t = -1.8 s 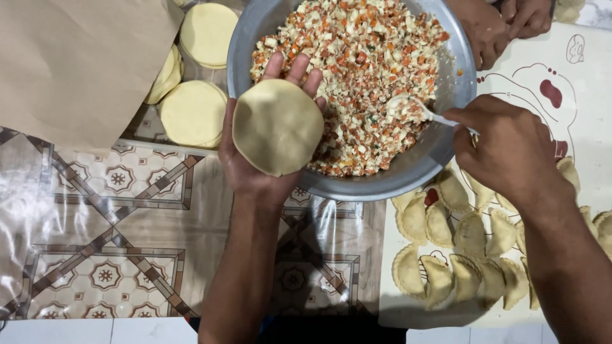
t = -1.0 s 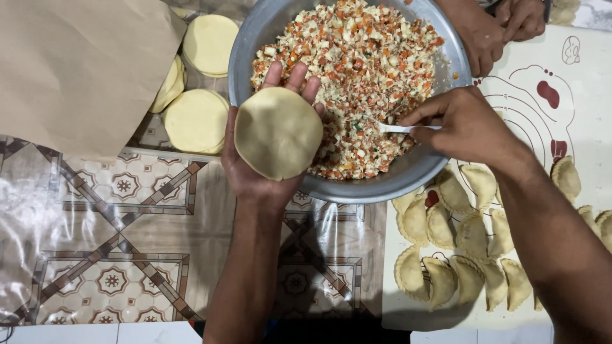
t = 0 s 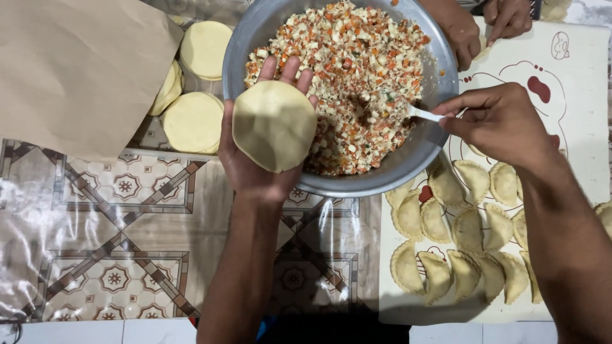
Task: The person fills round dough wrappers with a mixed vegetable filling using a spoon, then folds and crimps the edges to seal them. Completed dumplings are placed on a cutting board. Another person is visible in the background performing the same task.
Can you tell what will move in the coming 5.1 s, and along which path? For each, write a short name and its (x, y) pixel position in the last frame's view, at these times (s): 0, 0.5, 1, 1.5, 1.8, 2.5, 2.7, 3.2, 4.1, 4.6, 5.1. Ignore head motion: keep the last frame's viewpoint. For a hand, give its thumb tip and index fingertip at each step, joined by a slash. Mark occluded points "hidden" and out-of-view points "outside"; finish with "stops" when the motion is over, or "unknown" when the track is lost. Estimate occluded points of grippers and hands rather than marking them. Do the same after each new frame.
round dough wrapper: (274, 125) (291, 124) (345, 132) (344, 132) (341, 132) (342, 127) (342, 126) (339, 125) (343, 125) (334, 123) (335, 121)
white plastic spoon: (423, 114) (436, 114) (426, 126) (388, 133) (383, 137) (391, 137) (386, 136) (406, 127) (411, 134) (391, 142) (388, 134)
left hand: (227, 103)/(270, 61) (243, 98)/(292, 60) (298, 102)/(360, 58) (297, 101)/(353, 59) (296, 101)/(349, 60) (297, 99)/(351, 55) (298, 98)/(350, 55) (296, 97)/(347, 57) (302, 98)/(352, 56) (287, 101)/(330, 51) (285, 101)/(331, 52)
right hand: (440, 122)/(434, 111) (460, 126)/(453, 112) (441, 130)/(435, 118) (421, 145)/(416, 147) (429, 146)/(411, 144) (434, 147)/(422, 143) (429, 145)/(415, 143) (437, 140)/(439, 138) (426, 148)/(429, 135) (412, 164)/(409, 140) (419, 157)/(415, 137)

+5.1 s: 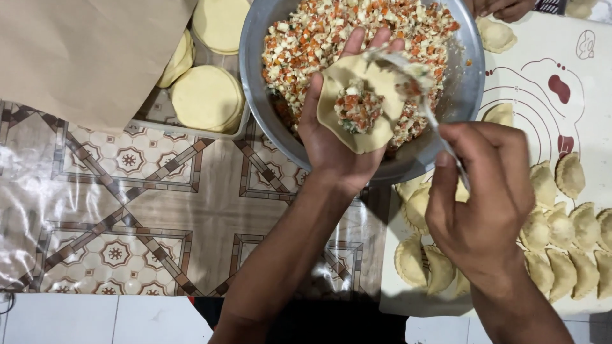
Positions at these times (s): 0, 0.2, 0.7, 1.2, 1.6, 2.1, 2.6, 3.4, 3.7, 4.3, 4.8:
round dough wrapper: (360, 103) (356, 104) (357, 105) (344, 106) (342, 111) (334, 124) (329, 160) (324, 166) (331, 171) (338, 160) (334, 170)
white plastic spoon: (430, 117) (402, 111) (432, 109) (428, 100) (414, 113) (419, 276) stops
left hand: (313, 76)/(360, 29) (309, 76)/(360, 27) (315, 75)/(362, 30) (299, 78)/(348, 29) (296, 83)/(342, 33) (283, 95)/(335, 43) (274, 135)/(331, 77) (279, 145)/(331, 103) (281, 145)/(338, 112) (286, 138)/(348, 105) (266, 183)/(346, 114)
right hand: (449, 146)/(448, 124) (430, 140)/(423, 123) (438, 145)/(435, 118) (445, 119)/(432, 99) (429, 128)/(427, 126) (334, 182)/(358, 165) (325, 238)/(330, 240) (349, 193)/(353, 191) (347, 175)/(362, 158) (350, 147)/(371, 141) (350, 148)/(373, 144)

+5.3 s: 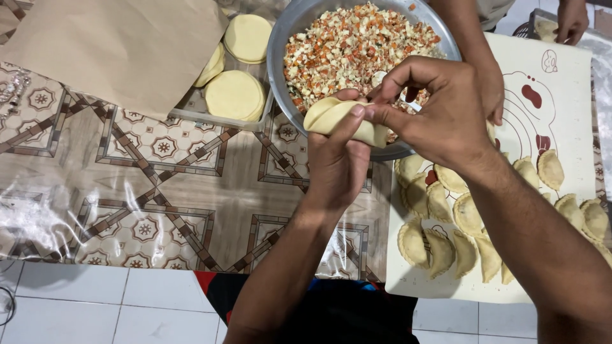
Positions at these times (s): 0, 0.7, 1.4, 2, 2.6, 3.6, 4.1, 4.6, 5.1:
round dough wrapper: (344, 119) (344, 115) (345, 112) (342, 115) (355, 118) (367, 125) (372, 126) (375, 125) (380, 125)
left hand: (359, 110)/(354, 91) (356, 104)/(349, 87) (367, 109)/(351, 82) (371, 111)/(353, 85) (372, 114)/(364, 94) (365, 137)/(353, 103) (350, 128)/(345, 110) (342, 134)/(340, 116) (348, 135)/(347, 121)
right hand: (357, 106)/(381, 102) (365, 132)/(387, 100) (367, 134)/(389, 110) (374, 124)/(377, 114) (369, 138)/(377, 109) (382, 133)/(391, 107) (381, 134)/(388, 110) (388, 130)/(395, 107) (394, 129)/(400, 107)

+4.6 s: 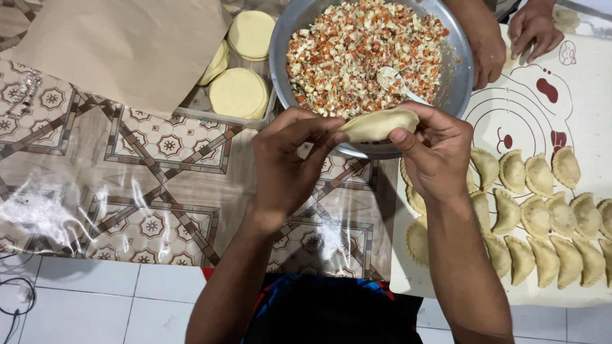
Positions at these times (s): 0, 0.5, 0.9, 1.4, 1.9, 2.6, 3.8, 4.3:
round dough wrapper: (378, 125) (383, 125) (380, 124) (406, 120) (538, 113) (547, 100) (521, 96) (521, 97)
left hand: (343, 134)/(340, 117) (350, 135)/(348, 122) (366, 127)/(363, 107) (400, 111)/(396, 96) (542, 93)/(535, 91) (531, 96)/(532, 92) (496, 100)/(500, 86) (494, 97)/(496, 85)
right hand: (391, 129)/(400, 106) (398, 128)/(405, 105) (397, 131)/(403, 109) (420, 136)/(427, 110) (546, 146)/(547, 114) (565, 106)/(556, 95) (541, 107)/(545, 92) (549, 111)/(550, 92)

